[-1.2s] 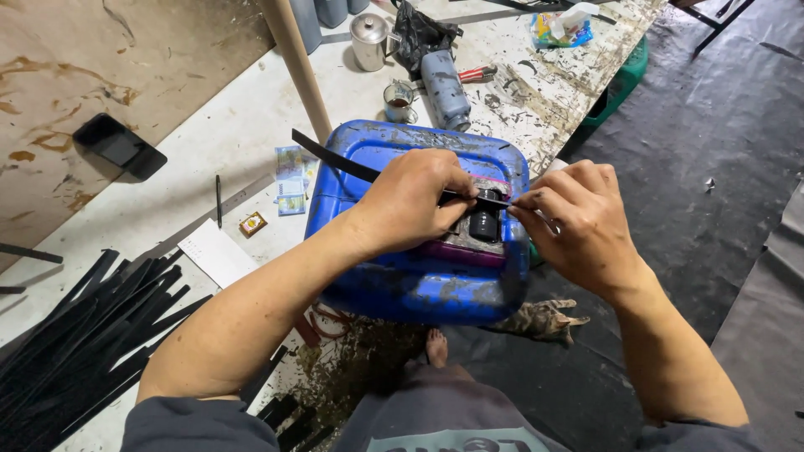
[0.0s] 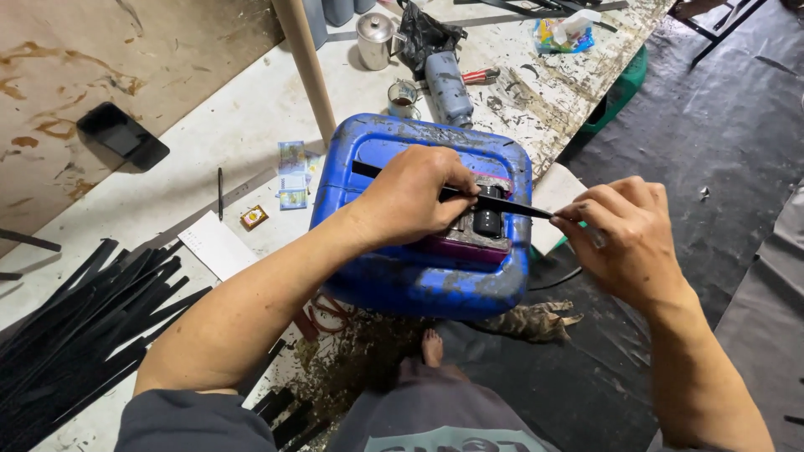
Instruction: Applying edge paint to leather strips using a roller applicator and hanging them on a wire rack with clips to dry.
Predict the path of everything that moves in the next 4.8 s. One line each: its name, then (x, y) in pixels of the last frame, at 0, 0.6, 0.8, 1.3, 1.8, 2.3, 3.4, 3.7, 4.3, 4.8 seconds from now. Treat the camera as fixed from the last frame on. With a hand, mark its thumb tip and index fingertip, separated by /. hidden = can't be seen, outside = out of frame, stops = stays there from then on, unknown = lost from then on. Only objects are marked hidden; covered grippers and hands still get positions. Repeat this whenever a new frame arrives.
black leather strip: (502, 206) (504, 208) (499, 207) (501, 207) (529, 213) (556, 217) (585, 373) outside outside outside
left hand: (466, 195)/(476, 195) (462, 202)/(472, 202) (464, 203)/(473, 204) (466, 207)/(479, 203) (461, 214)/(516, 207) (489, 220)/(541, 212) (577, 393)/(564, 403) outside outside outside
right hand: (553, 213)/(561, 217) (536, 218)/(546, 216) (521, 210)/(533, 211) (516, 207)/(532, 208) (545, 209)/(559, 219) (575, 213)/(587, 223) (589, 364)/(611, 372) (560, 430)/(586, 428) outside outside

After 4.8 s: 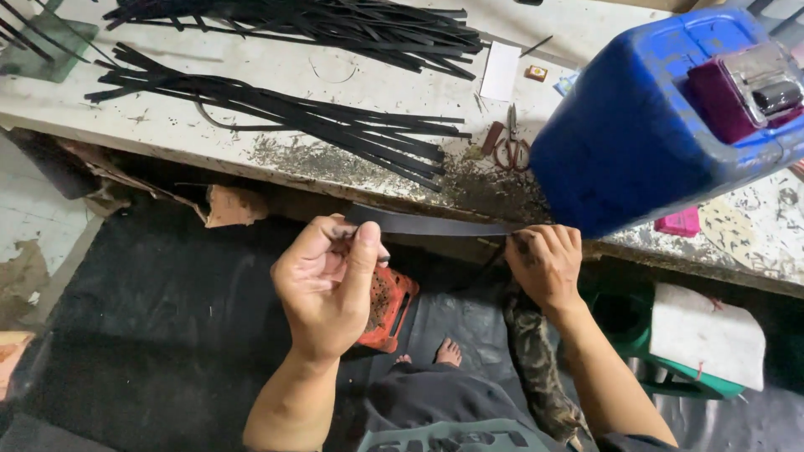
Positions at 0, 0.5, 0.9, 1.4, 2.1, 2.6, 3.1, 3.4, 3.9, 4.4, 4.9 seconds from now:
black leather strip: (484, 230) (486, 205) (491, 145) (487, 111) outside hidden hidden hidden hidden hidden hidden
left hand: (371, 228)/(376, 241) (267, 259)/(270, 272) (271, 274)/(274, 287) (309, 274)/(321, 291) (230, 188)/(252, 205) outside unknown
right hand: (511, 234)/(521, 242) (533, 208)/(537, 217) (545, 133)/(555, 144) (517, 102)/(558, 118) outside outside unknown

